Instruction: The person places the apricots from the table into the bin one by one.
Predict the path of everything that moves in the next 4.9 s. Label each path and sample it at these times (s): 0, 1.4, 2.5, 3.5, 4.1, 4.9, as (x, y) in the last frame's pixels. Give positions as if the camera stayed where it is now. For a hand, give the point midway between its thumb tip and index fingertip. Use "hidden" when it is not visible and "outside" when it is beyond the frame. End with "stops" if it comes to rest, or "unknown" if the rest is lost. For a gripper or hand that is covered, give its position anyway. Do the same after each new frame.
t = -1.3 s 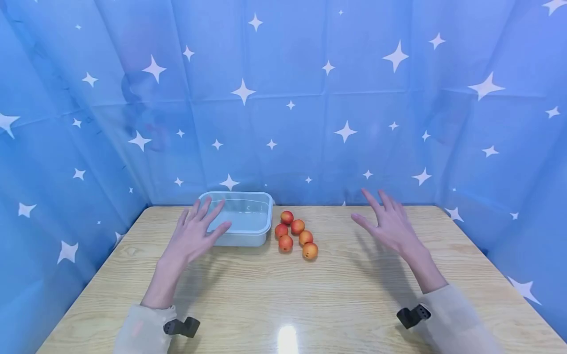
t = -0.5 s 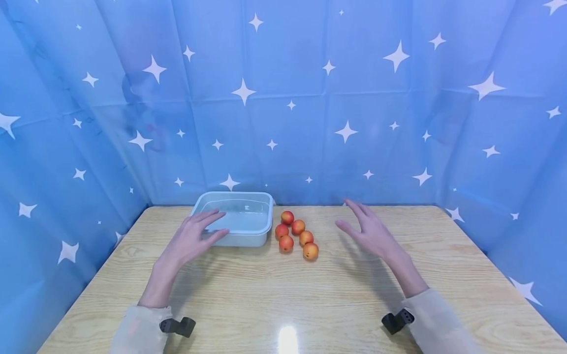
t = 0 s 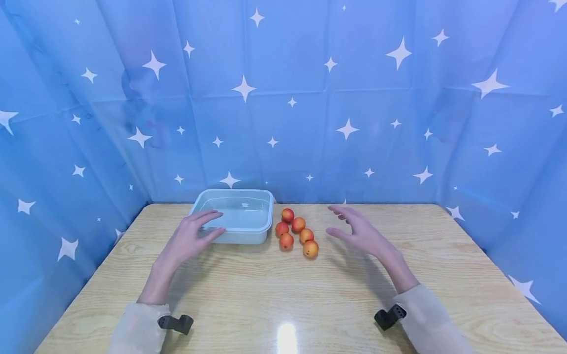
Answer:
yellow-red apricot: (311, 250) (312, 254) (310, 237) (295, 214) (281, 211) (266, 214)
right hand: (335, 219) (317, 254) (316, 237) (298, 215) (285, 212) (271, 216)

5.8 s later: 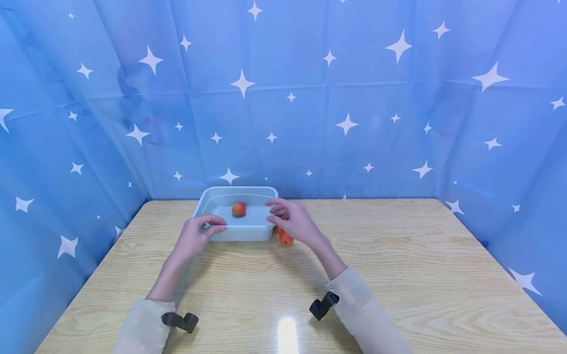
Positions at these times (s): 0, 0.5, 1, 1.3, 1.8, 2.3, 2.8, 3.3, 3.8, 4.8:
orange apricot: (306, 233) (306, 233) (306, 233) (306, 233) (306, 233) (306, 233) (306, 233) (306, 233) (307, 232) (299, 214)
right hand: (273, 213) (279, 210) (283, 211) (287, 212) (294, 215) (304, 217) (309, 224) (310, 231) (312, 233) (305, 214)

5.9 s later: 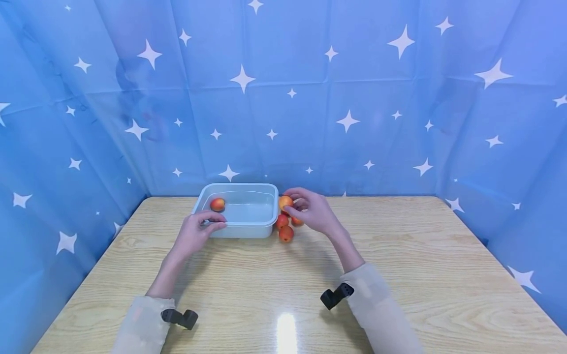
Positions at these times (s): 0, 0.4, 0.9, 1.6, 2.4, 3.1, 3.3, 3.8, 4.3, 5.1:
orange apricot: (285, 203) (283, 201) (274, 203) (252, 219) (252, 219) (252, 219) (252, 219) hidden hidden hidden
right hand: (291, 203) (286, 203) (278, 204) (275, 209) (282, 207) (287, 207) (287, 210) (290, 220) (291, 228) (290, 236)

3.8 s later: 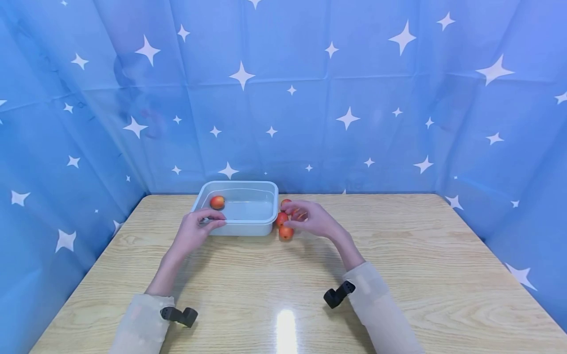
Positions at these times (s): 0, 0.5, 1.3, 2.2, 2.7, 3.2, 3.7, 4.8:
red-orange apricot: (286, 232) (286, 232) (285, 235) (288, 230) (289, 215) (288, 208) (283, 204) (266, 200)
right hand: (290, 218) (291, 226) (290, 234) (292, 232) (294, 216) (293, 210) (289, 205) (272, 202)

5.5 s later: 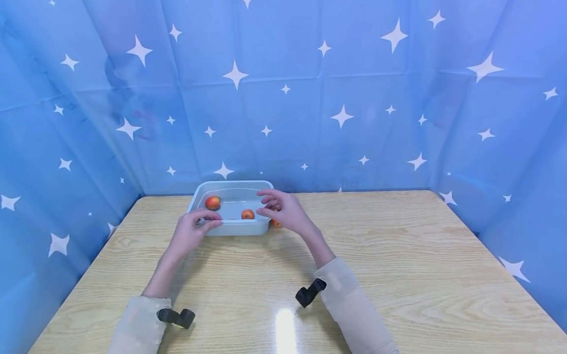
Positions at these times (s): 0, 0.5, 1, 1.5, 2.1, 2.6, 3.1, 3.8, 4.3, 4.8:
orange apricot: (295, 213) (295, 213) (295, 213) (295, 213) (295, 213) (295, 214) (296, 215) (297, 204) (292, 199) (282, 198)
right hand: (263, 203) (272, 198) (286, 192) (294, 194) (299, 203) (297, 210) (299, 214) (300, 204) (297, 198) (287, 198)

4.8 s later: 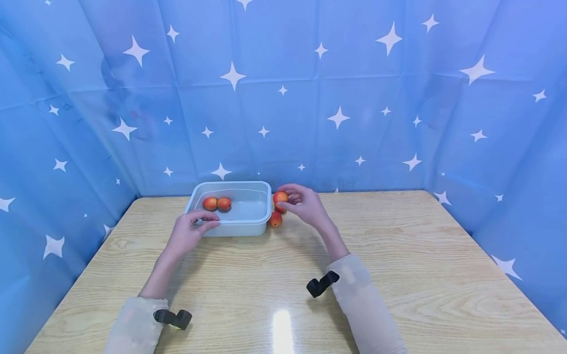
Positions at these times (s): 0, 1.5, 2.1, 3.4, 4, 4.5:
orange apricot: (280, 199) (241, 205) stops
right hand: (285, 198) (269, 204) (276, 201) (279, 219) stops

